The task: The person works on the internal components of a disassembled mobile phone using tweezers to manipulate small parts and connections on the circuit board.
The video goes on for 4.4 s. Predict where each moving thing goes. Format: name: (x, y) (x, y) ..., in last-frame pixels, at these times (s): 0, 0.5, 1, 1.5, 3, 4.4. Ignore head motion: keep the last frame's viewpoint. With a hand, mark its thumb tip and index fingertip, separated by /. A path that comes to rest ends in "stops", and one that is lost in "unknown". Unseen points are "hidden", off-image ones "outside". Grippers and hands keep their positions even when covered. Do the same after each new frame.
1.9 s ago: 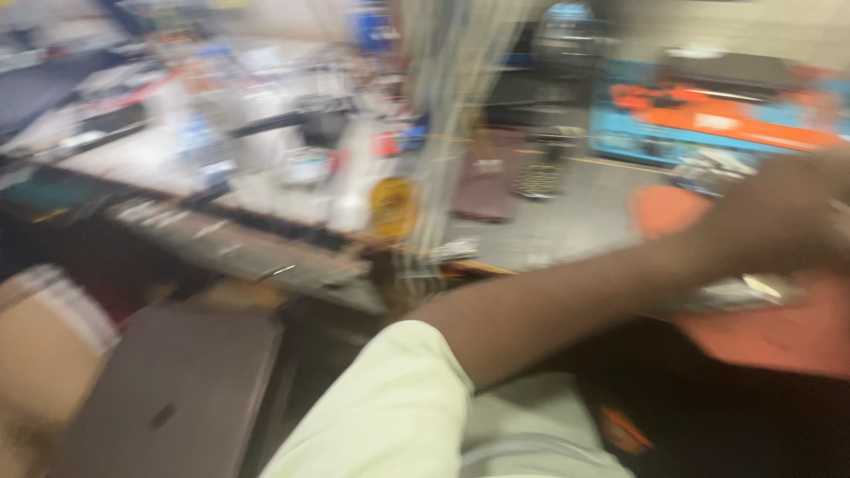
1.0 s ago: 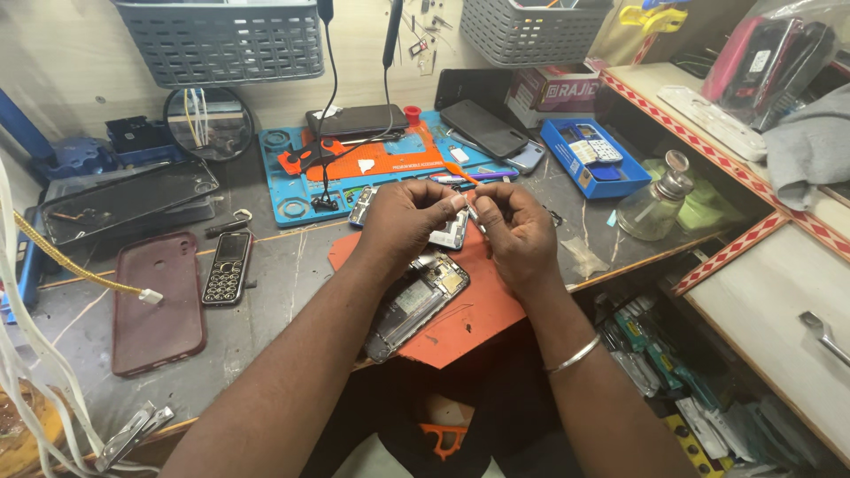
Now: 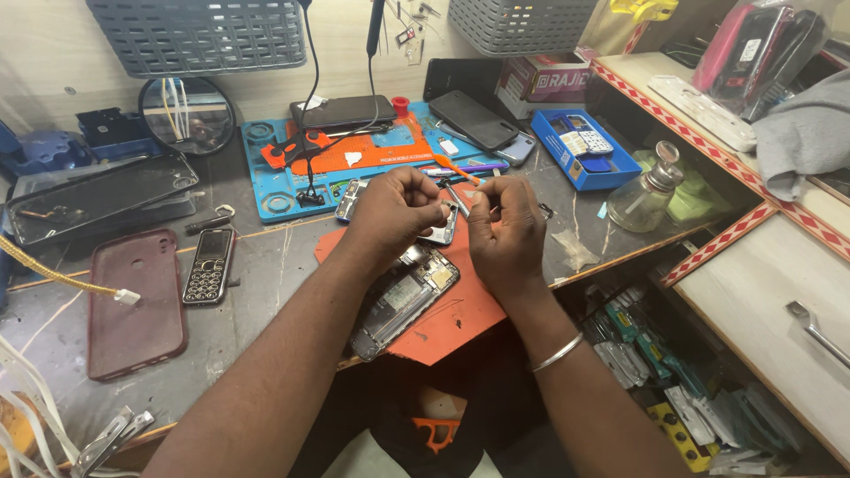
tiny white phone component: (448, 207) (444, 206) (443, 208) (442, 207) (451, 212) (425, 197)
left hand: (446, 210)/(437, 196) (439, 208)/(428, 183) (438, 209)/(426, 184) (437, 209)/(427, 184) (451, 208)/(448, 210) (423, 203)/(422, 189)
right hand: (476, 194)/(482, 194) (453, 210)/(456, 209) (463, 204)/(468, 201) (451, 213)/(450, 207) (455, 215)/(457, 212) (488, 169)/(486, 152)

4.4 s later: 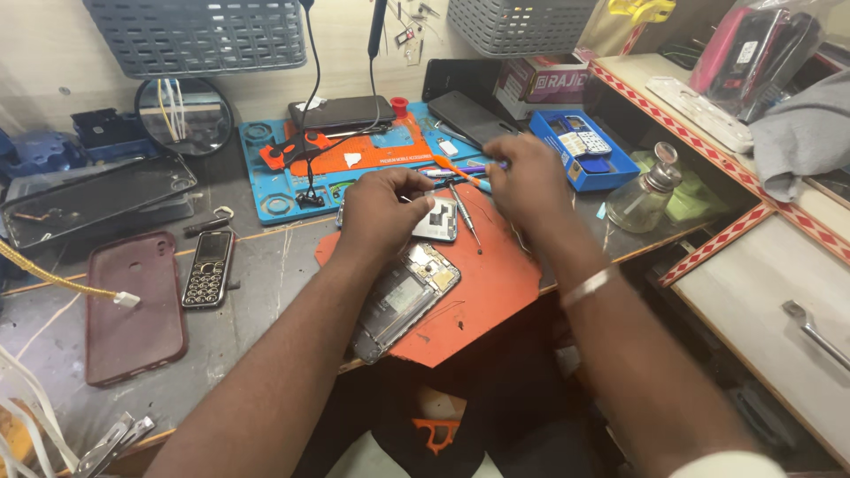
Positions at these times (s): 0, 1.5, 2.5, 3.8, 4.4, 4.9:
purple and white pen: (465, 171) (549, 218) (540, 240) (515, 248) stops
tiny white phone component: (430, 197) (439, 217) (445, 231) (455, 237) stops
left hand: (428, 202)/(426, 188) (434, 220)/(439, 208) (443, 236)/(447, 224) (450, 243)/(453, 230) stops
right hand: (492, 168)/(490, 150) (571, 177)/(522, 219) (516, 212)/(499, 223) (482, 239)/(483, 235) stops

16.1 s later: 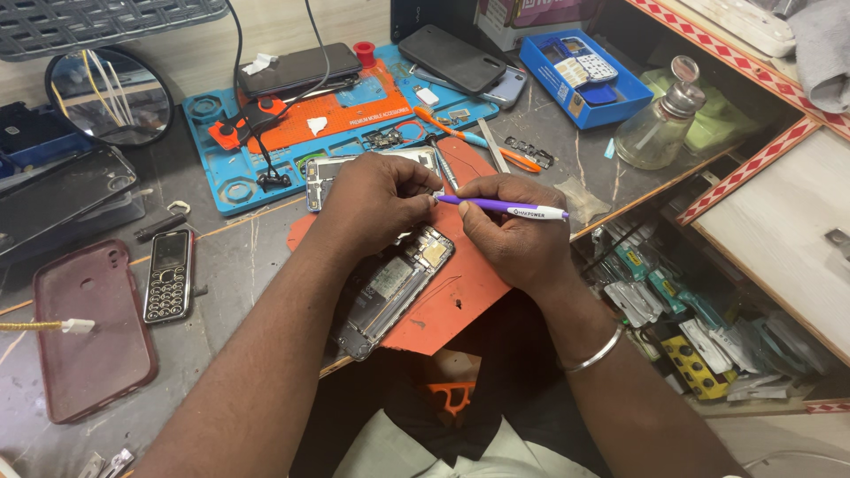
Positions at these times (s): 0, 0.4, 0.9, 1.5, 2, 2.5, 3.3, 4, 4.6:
purple and white pen: (503, 207) (503, 207) (507, 206) (505, 206) (504, 206) (504, 206) (504, 207) (522, 205) (511, 208)
right hand: (466, 203)/(465, 193) (467, 204)/(465, 194) (469, 203)/(468, 193) (467, 204)/(465, 195) (466, 205)/(465, 194) (467, 205)/(466, 196) (468, 204)/(466, 194) (480, 197)/(480, 184) (468, 192)/(471, 158)

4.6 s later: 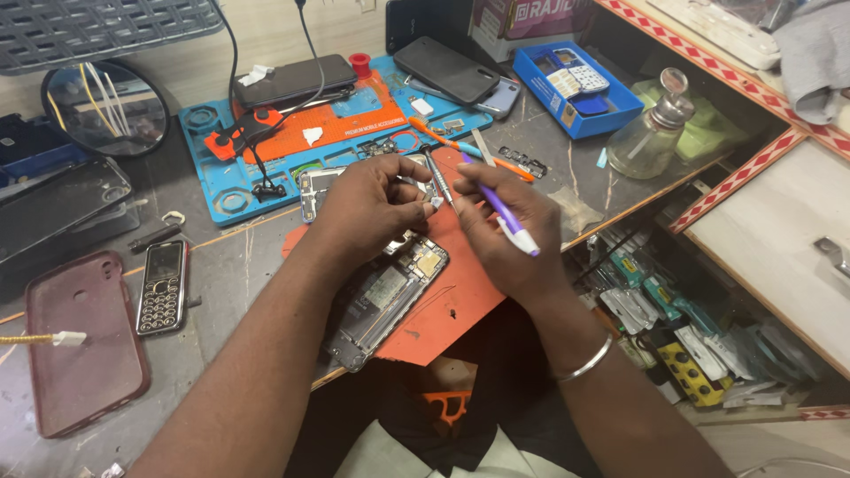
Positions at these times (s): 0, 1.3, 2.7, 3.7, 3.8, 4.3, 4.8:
purple and white pen: (505, 215) (473, 227) (485, 232) (436, 161) (435, 166) (492, 227) (552, 254)
tiny white phone component: (436, 202) (433, 204) (236, 312) (227, 328) (222, 320) (235, 310) (262, 310)
left hand: (427, 210)/(427, 182) (427, 219)/(423, 207) (232, 323)/(223, 308) (223, 339)/(218, 323) (215, 333)/(215, 316) (227, 316)/(218, 307) (264, 308)/(258, 297)
right hand: (463, 200)/(465, 167) (434, 221)/(428, 197) (443, 228)/(445, 201) (435, 177)/(451, 179) (441, 187)/(458, 186) (460, 245)/(491, 221) (513, 316)/(537, 285)

